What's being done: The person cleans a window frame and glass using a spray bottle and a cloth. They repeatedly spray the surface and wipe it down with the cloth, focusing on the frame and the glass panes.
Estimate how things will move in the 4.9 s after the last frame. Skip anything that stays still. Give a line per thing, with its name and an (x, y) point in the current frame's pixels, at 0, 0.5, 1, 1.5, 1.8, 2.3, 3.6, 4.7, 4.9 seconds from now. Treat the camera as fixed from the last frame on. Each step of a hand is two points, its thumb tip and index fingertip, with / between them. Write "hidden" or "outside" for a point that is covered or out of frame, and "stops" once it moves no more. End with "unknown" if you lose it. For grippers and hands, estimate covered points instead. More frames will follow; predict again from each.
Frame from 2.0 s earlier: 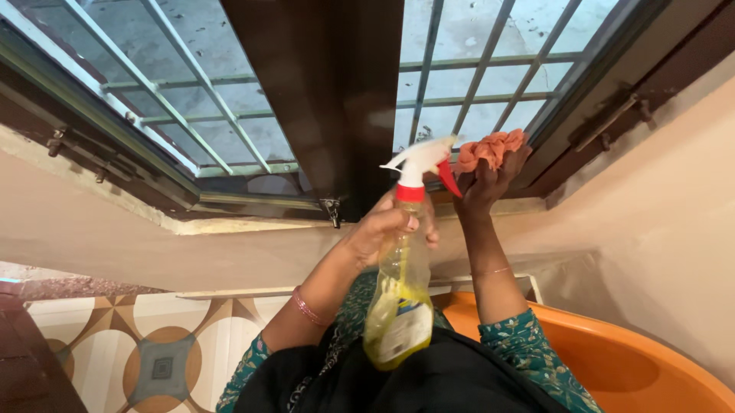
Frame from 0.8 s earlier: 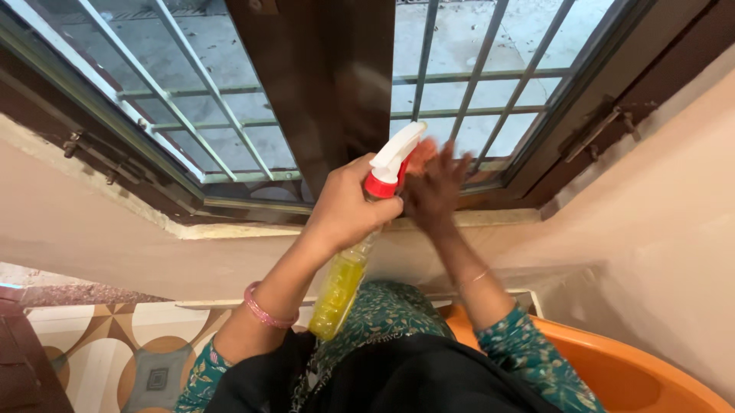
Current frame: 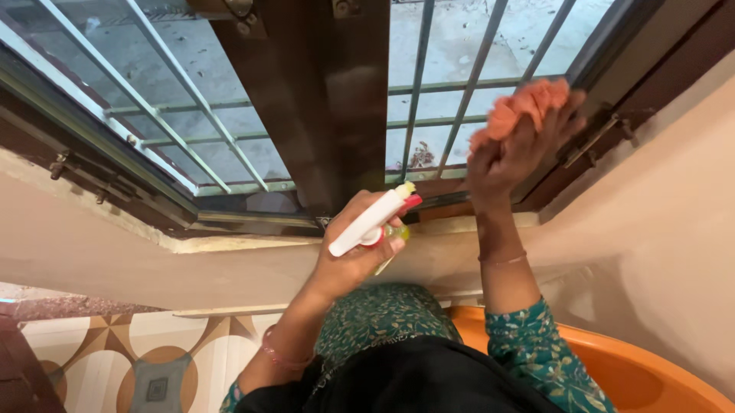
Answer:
spray bottle with white and red trigger head: (381, 228) (404, 257) (405, 216) (404, 218) (403, 222) stops
orange cloth: (523, 112) (441, 138) (415, 160) (421, 168) (441, 103) (417, 181) (569, 128) (456, 178) (503, 128)
left hand: (399, 242)/(397, 204) (421, 261)/(419, 248) (427, 222)/(396, 196) (429, 226)/(391, 199) (428, 229)/(391, 203) (428, 230)/(392, 203) (428, 235)/(394, 209) (425, 231)/(388, 208) (428, 234)/(394, 209)
right hand: (490, 133)/(504, 101) (431, 157)/(450, 134) (396, 174)/(409, 152) (410, 184)/(419, 161) (421, 130)/(427, 104) (399, 198)/(406, 182) (556, 140)/(604, 120) (445, 191)/(463, 173) (488, 144)/(511, 119)

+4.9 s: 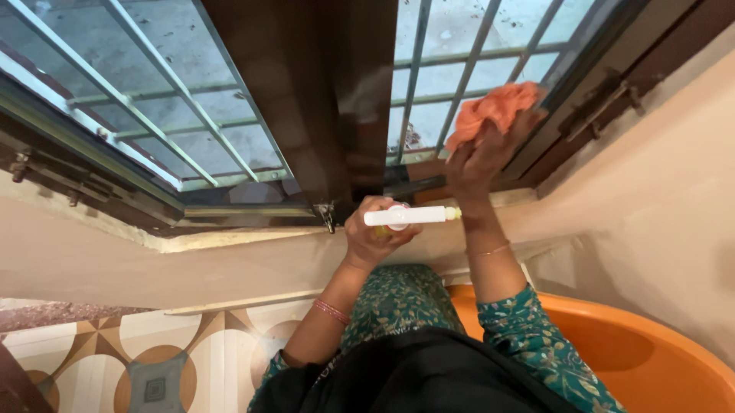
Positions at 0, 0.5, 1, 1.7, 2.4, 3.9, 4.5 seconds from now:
orange cloth: (491, 112) (426, 174) (495, 72) (419, 89) (432, 89) (415, 211) (429, 130)
right hand: (477, 129)/(499, 102) (419, 160)/(432, 136) (422, 100)/(439, 72) (407, 114)/(405, 102) (426, 114)/(420, 91) (392, 229)/(404, 199) (398, 162)/(407, 131)

